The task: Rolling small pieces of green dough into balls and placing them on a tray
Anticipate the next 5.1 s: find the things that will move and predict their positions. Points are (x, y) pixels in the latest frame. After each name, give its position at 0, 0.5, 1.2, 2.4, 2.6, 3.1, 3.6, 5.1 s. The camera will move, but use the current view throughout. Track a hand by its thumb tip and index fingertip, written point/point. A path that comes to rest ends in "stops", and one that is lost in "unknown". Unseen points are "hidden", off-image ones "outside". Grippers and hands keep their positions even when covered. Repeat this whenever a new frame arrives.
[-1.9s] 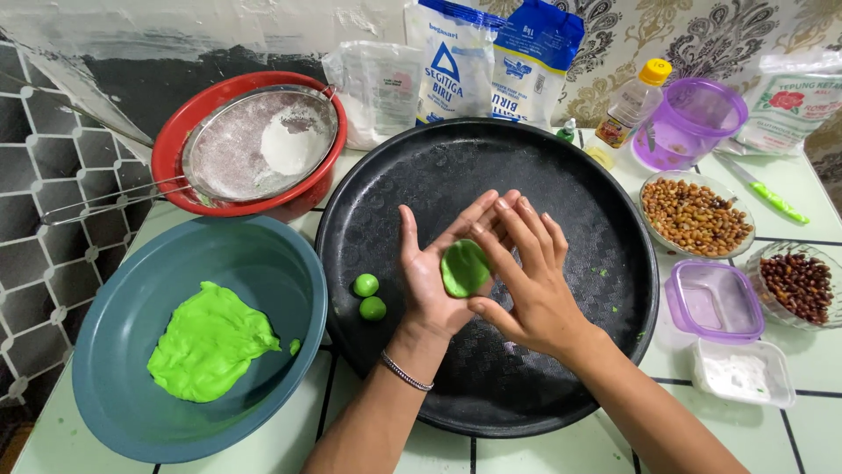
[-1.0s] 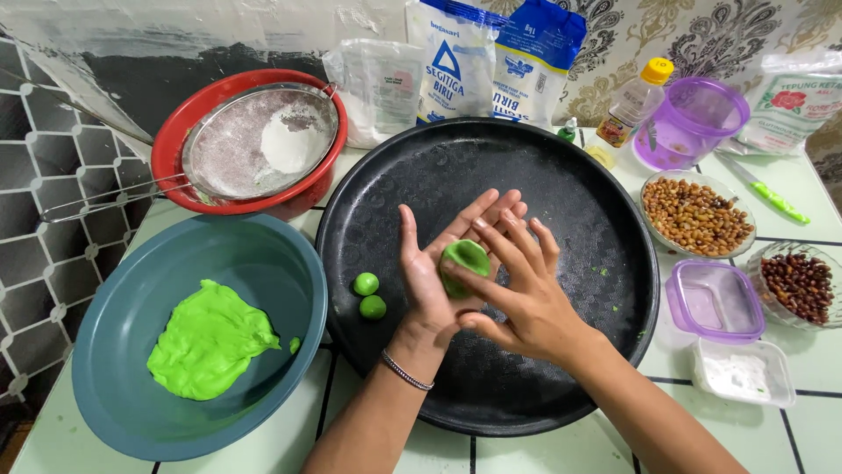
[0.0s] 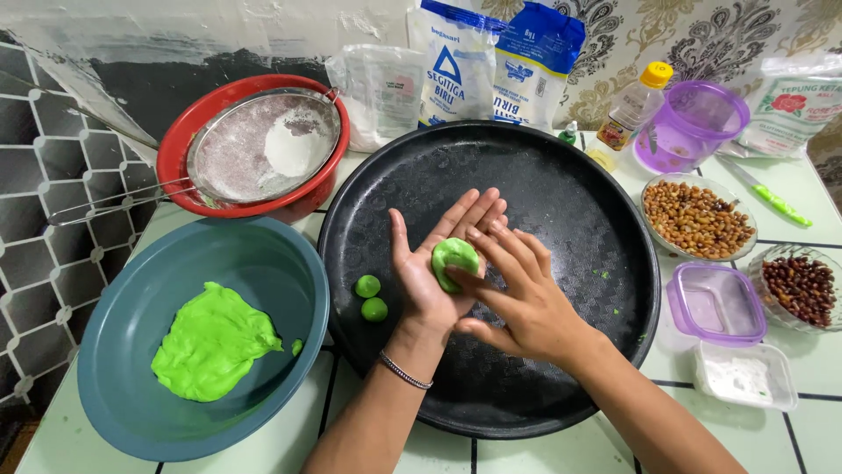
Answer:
left hand: (387, 212)/(477, 190) (384, 215)/(472, 190) (400, 208)/(494, 192) (396, 210)/(492, 193) (397, 212)/(493, 193) (394, 210)/(482, 192) stops
right hand: (456, 329)/(457, 279) (469, 303)/(478, 240) (462, 311)/(457, 251) (460, 314)/(461, 266) (455, 321)/(456, 272) (453, 332)/(448, 283) (458, 328)/(458, 275) (463, 310)/(464, 261)

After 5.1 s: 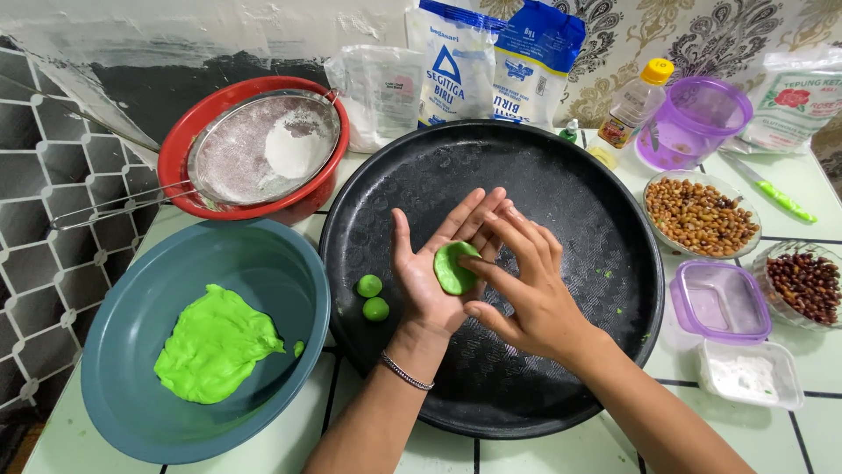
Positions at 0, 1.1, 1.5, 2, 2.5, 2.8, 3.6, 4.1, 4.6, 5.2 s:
right hand: (464, 311)/(464, 261) (459, 314)/(458, 254) (459, 321)/(453, 263) (459, 320)/(465, 250) (457, 326)/(455, 262) (453, 331)/(447, 277) (462, 340)/(471, 277) (474, 301)/(483, 263) (460, 309)/(462, 249) (455, 327)/(447, 275)

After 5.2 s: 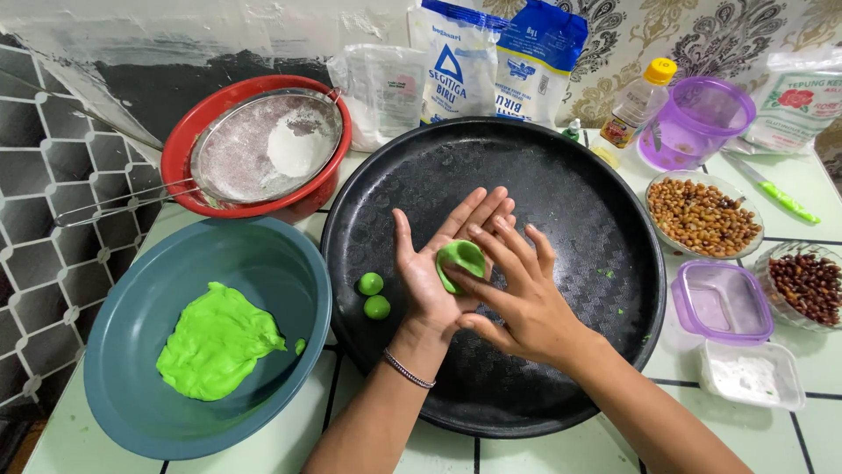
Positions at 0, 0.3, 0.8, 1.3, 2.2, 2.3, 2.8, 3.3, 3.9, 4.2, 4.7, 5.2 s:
left hand: (390, 213)/(483, 188) (389, 212)/(484, 188) (392, 210)/(486, 187) (392, 210)/(486, 188) (400, 212)/(490, 190) (400, 211)/(490, 189) (402, 210)/(489, 190) (408, 209)/(492, 192) stops
right hand: (457, 325)/(448, 273) (462, 322)/(462, 259) (458, 335)/(457, 272) (456, 336)/(453, 271) (464, 331)/(459, 269) (462, 335)/(462, 285) (461, 327)/(455, 262) (460, 317)/(459, 255) (667, 183)/(665, 170) (712, 225)/(699, 202) (689, 222)/(682, 210) (692, 229)/(678, 227)

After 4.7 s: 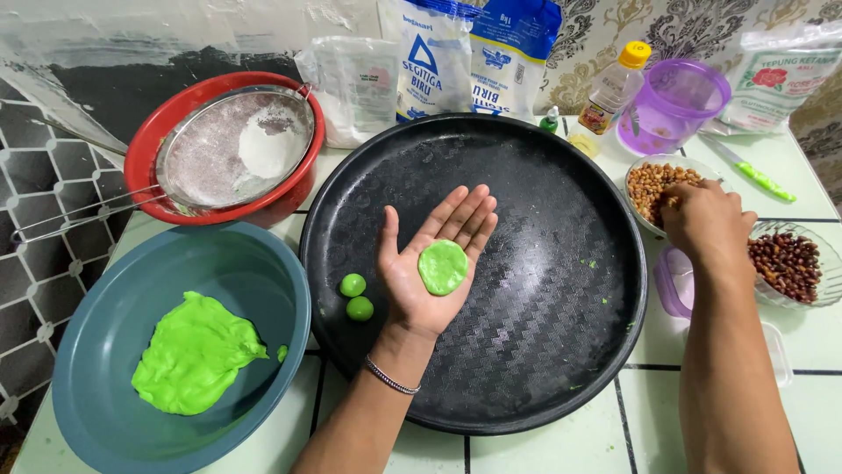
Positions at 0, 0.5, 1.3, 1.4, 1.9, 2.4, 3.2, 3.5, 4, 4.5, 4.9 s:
small piece of green dough: (442, 267) (440, 267) (440, 268) (439, 268) (443, 271) (447, 275) (439, 273) (447, 274) (447, 270) (458, 273) (454, 278)
roasted peanut: hidden hidden (653, 175) (629, 188) (456, 281) (447, 271) hidden hidden hidden hidden hidden
left hand: (387, 207)/(466, 190) (381, 208)/(462, 188) (380, 208)/(461, 188) (380, 208)/(461, 188) (384, 212)/(467, 189) (395, 213)/(477, 194) (384, 211)/(467, 190) (395, 214)/(477, 196) (401, 215)/(483, 197) (402, 213)/(474, 191) (393, 213)/(466, 193)
right hand: (667, 207)/(660, 196) (670, 214)/(657, 213) (654, 187)/(657, 174) (633, 196)/(632, 181) (467, 291)/(458, 280) (463, 283)/(445, 264) (453, 307)/(441, 269) (454, 303)/(462, 276) (463, 293)/(462, 279) (475, 275)/(473, 263) (475, 291)/(482, 273)

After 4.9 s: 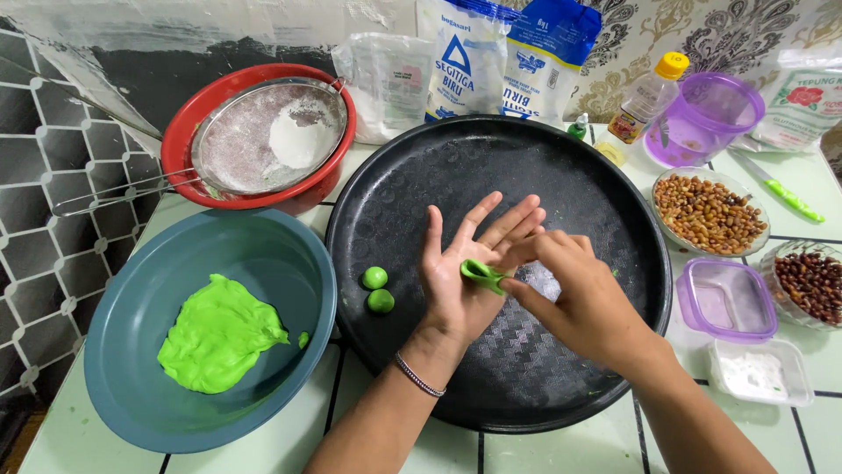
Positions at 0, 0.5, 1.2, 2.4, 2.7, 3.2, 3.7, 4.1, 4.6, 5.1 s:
right hand: (505, 289)/(513, 272) (505, 286)/(512, 266) (502, 284)/(485, 268) (501, 278)/(494, 267) (504, 272)/(494, 266) (494, 286)/(484, 264) (499, 278)/(490, 264) (494, 287)/(494, 260) (496, 289)/(496, 246) (507, 281)/(504, 269)

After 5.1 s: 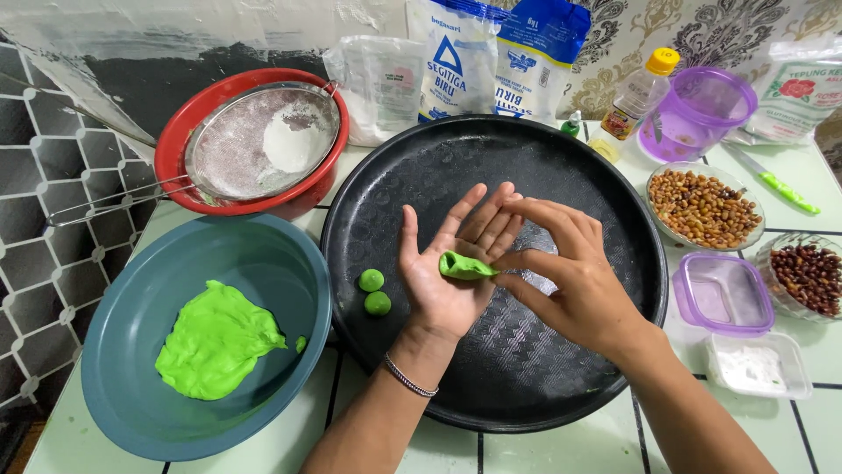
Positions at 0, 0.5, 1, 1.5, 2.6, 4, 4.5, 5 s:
small piece of green dough: (464, 266) (462, 268) (462, 265) (462, 266) (467, 267) (481, 277) (486, 280) (488, 281)
left hand: (407, 206)/(483, 186) (404, 206)/(478, 184) (394, 207)/(476, 182) (399, 206)/(476, 182) (409, 209)/(477, 193) (428, 215)/(496, 207) (437, 216)/(507, 203) (437, 218)/(502, 211)
right hand: (499, 281)/(496, 269) (496, 289)/(496, 275) (494, 289)/(489, 260) (493, 289)/(487, 256) (483, 301)/(479, 249) (482, 293)/(477, 259) stops

